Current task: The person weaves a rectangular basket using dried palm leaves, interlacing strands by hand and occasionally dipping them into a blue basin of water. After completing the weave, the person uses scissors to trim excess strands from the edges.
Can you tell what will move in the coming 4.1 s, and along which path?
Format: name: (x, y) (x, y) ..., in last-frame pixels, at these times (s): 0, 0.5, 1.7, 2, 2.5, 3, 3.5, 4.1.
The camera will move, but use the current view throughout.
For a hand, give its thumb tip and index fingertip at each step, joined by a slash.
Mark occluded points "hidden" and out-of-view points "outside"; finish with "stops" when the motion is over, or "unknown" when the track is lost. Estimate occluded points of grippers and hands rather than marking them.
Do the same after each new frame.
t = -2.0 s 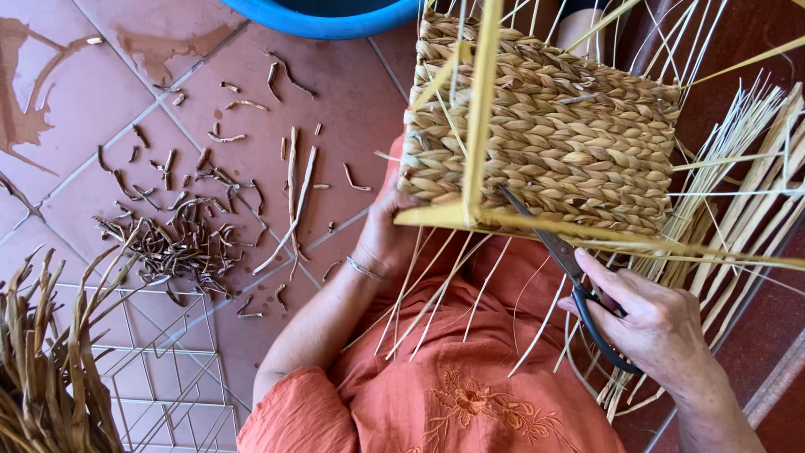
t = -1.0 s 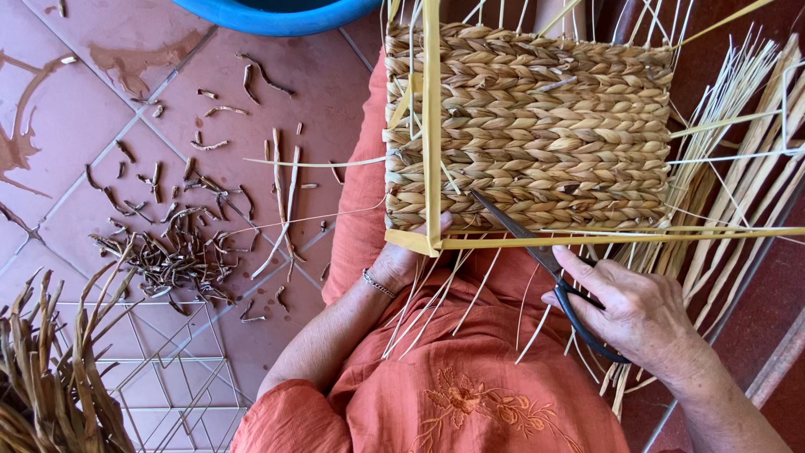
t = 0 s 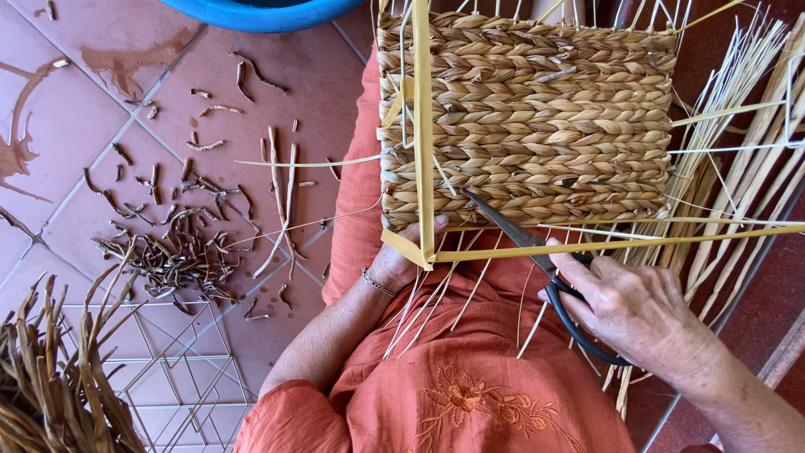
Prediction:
woven rectangular basket with yellow frame: (526, 121) (522, 118) (531, 127) (523, 145) stops
black-handled scissors: (550, 267) (528, 254) (591, 310) (664, 320) (587, 192) (569, 185) (592, 192) (545, 161)
left hand: (440, 221)/(449, 217) (439, 221)/(447, 219) (424, 229)/(430, 211) (323, 279)/(345, 259) (553, 103)/(558, 96) (508, 96)/(524, 80) (499, 71)/(508, 57) (438, 102)/(445, 75)
right hand: (565, 295)/(545, 246) (546, 286)/(537, 234) (602, 347)/(598, 292) (653, 345)/(659, 304) (567, 229)/(603, 177) (559, 210)/(581, 164) (576, 216)/(599, 170) (535, 192)/(556, 139)

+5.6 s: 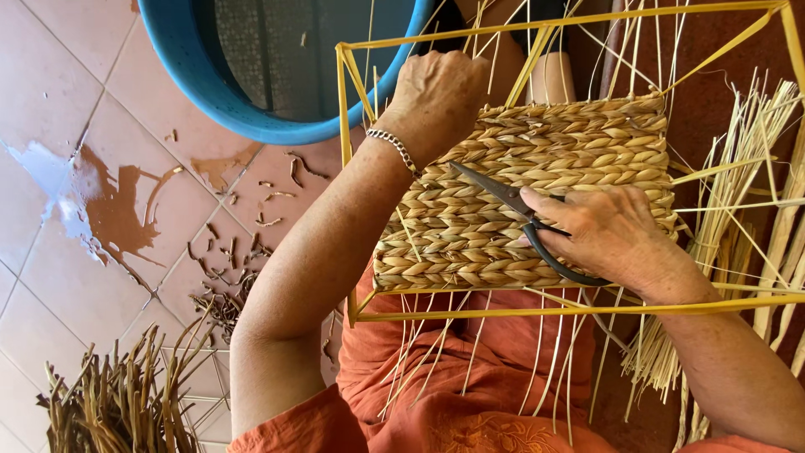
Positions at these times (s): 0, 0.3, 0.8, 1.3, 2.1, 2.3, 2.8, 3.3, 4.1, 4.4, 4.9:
woven rectangular basket with yellow frame: (522, 195) (524, 194) (523, 192) (528, 204) (540, 209) (546, 204) (555, 193) (560, 212) (545, 231) (535, 231) (535, 231)
black-handled scissors: (526, 211) (526, 213) (519, 214) (580, 222) (592, 221) (593, 224) (566, 217) (637, 236) (634, 257) (626, 257) (634, 254)
left hand: (461, 99)/(462, 92) (470, 102)/(471, 91) (473, 92)/(476, 83) (485, 120)/(479, 118) (545, 60)/(527, 45) (558, 50)/(531, 66) (569, 64)/(544, 72) (575, 69)/(551, 78) (527, 86)/(554, 36) (567, 143)/(593, 138) (596, 151)/(614, 141)
right hand: (529, 240)/(518, 190) (531, 240)/(524, 197) (518, 237)/(513, 192) (564, 255)/(583, 200) (595, 255)/(601, 208) (591, 255)/(600, 207) (562, 252)/(580, 204) (621, 259)/(657, 221) (628, 270)/(611, 253) (682, 278)/(595, 245) (689, 280)/(598, 245)

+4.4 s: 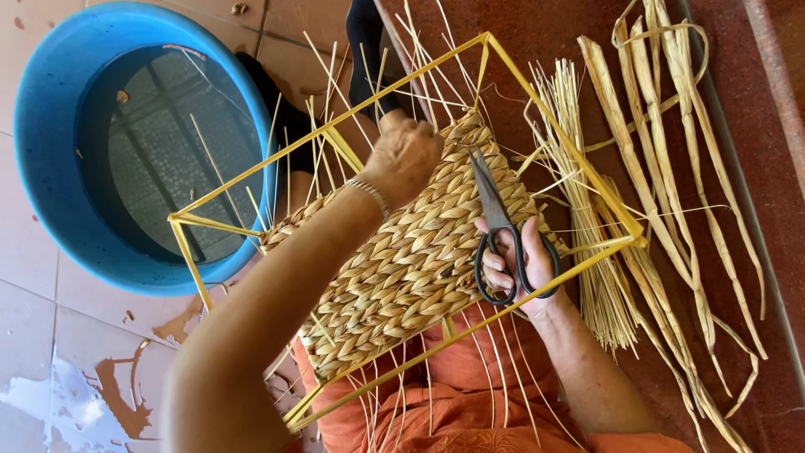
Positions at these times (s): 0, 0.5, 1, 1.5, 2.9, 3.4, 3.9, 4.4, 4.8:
woven rectangular basket with yellow frame: (409, 248) (409, 248) (409, 248) (409, 248) (341, 262) (343, 258) (352, 259) stops
black-handled scissors: (498, 224) (500, 219) (501, 216) (501, 229) (418, 221) (422, 218) (443, 236) (434, 232) (440, 230)
left hand: (403, 160)/(423, 144) (444, 147)/(453, 132) (446, 158)/(456, 138) (450, 134)/(441, 145) (239, 194)/(239, 181) (247, 182)/(250, 178) (253, 182)/(256, 176) (262, 185)/(258, 173) (263, 186)/(258, 176)
right hand: (541, 219)/(476, 225) (544, 219)/(475, 225) (539, 209)/(477, 217) (531, 231)/(483, 230) (433, 244)/(416, 208) (435, 243)/(423, 202) (458, 260)/(443, 225) (449, 256)/(435, 218) (451, 255)/(440, 220)

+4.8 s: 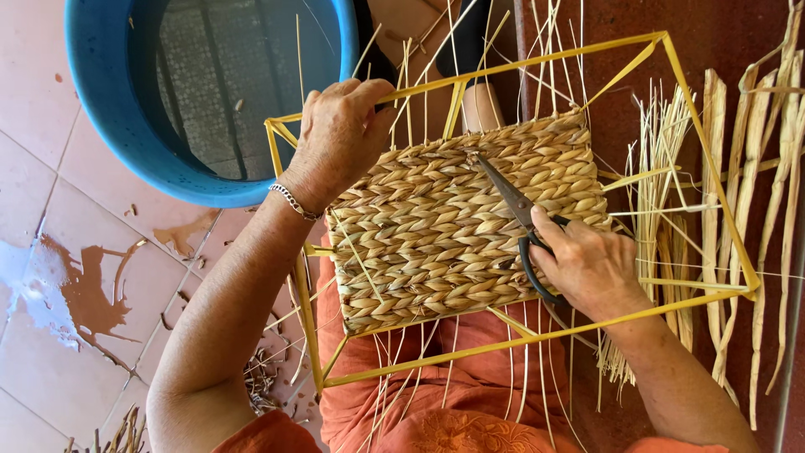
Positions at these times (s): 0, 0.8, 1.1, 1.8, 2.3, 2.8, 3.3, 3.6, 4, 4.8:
woven rectangular basket with yellow frame: (464, 221) (465, 220) (465, 224) (404, 259) (447, 232) (455, 227) (459, 227) (455, 230) (452, 231) (443, 234)
black-handled scissors: (530, 221) (519, 220) (520, 223) (462, 242) (418, 236) (420, 235) (418, 218) (412, 216) (410, 221) (456, 271)
left hand: (391, 113)/(389, 100) (392, 113)/(391, 100) (390, 114)/(390, 98) (320, 104)/(300, 68) (303, 206)/(299, 188) (339, 188)/(336, 177) (333, 175)/(341, 172) (336, 177)/(344, 176) (338, 181)/(340, 177) (342, 243)/(307, 184)
right hand: (532, 250)/(534, 212) (526, 252)/(526, 206) (524, 256)/(526, 208) (472, 268)/(462, 227) (434, 259)/(417, 223) (432, 255)/(418, 220) (428, 242)/(421, 205) (424, 237)/(411, 202) (423, 242)/(407, 204) (472, 303)/(451, 258)

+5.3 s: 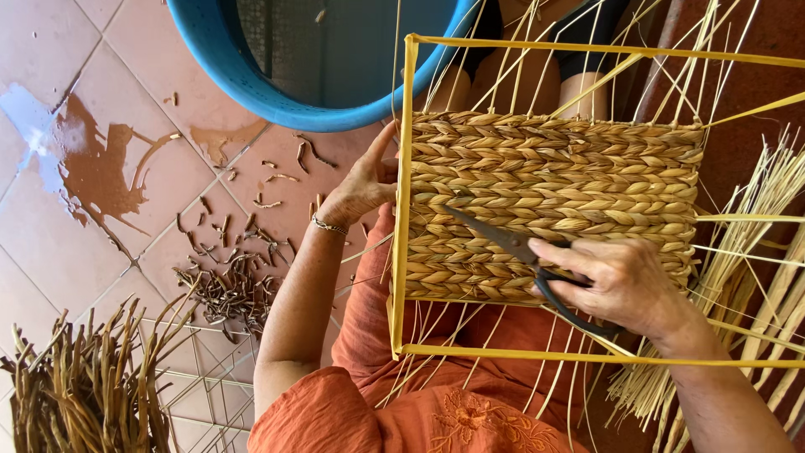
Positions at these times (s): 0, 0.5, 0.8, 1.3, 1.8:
black-handled scissors: (531, 258) (516, 250) (516, 246) (510, 242) (528, 252)
left hand: (412, 191)/(395, 120) (391, 194)/(383, 191) (403, 211)/(415, 190) (413, 212)/(415, 207) (383, 220)/(387, 213)
right hand: (536, 285)/(525, 247) (527, 277)/(516, 235) (525, 274)/(514, 234) (524, 264)/(507, 231) (539, 281)/(524, 238)

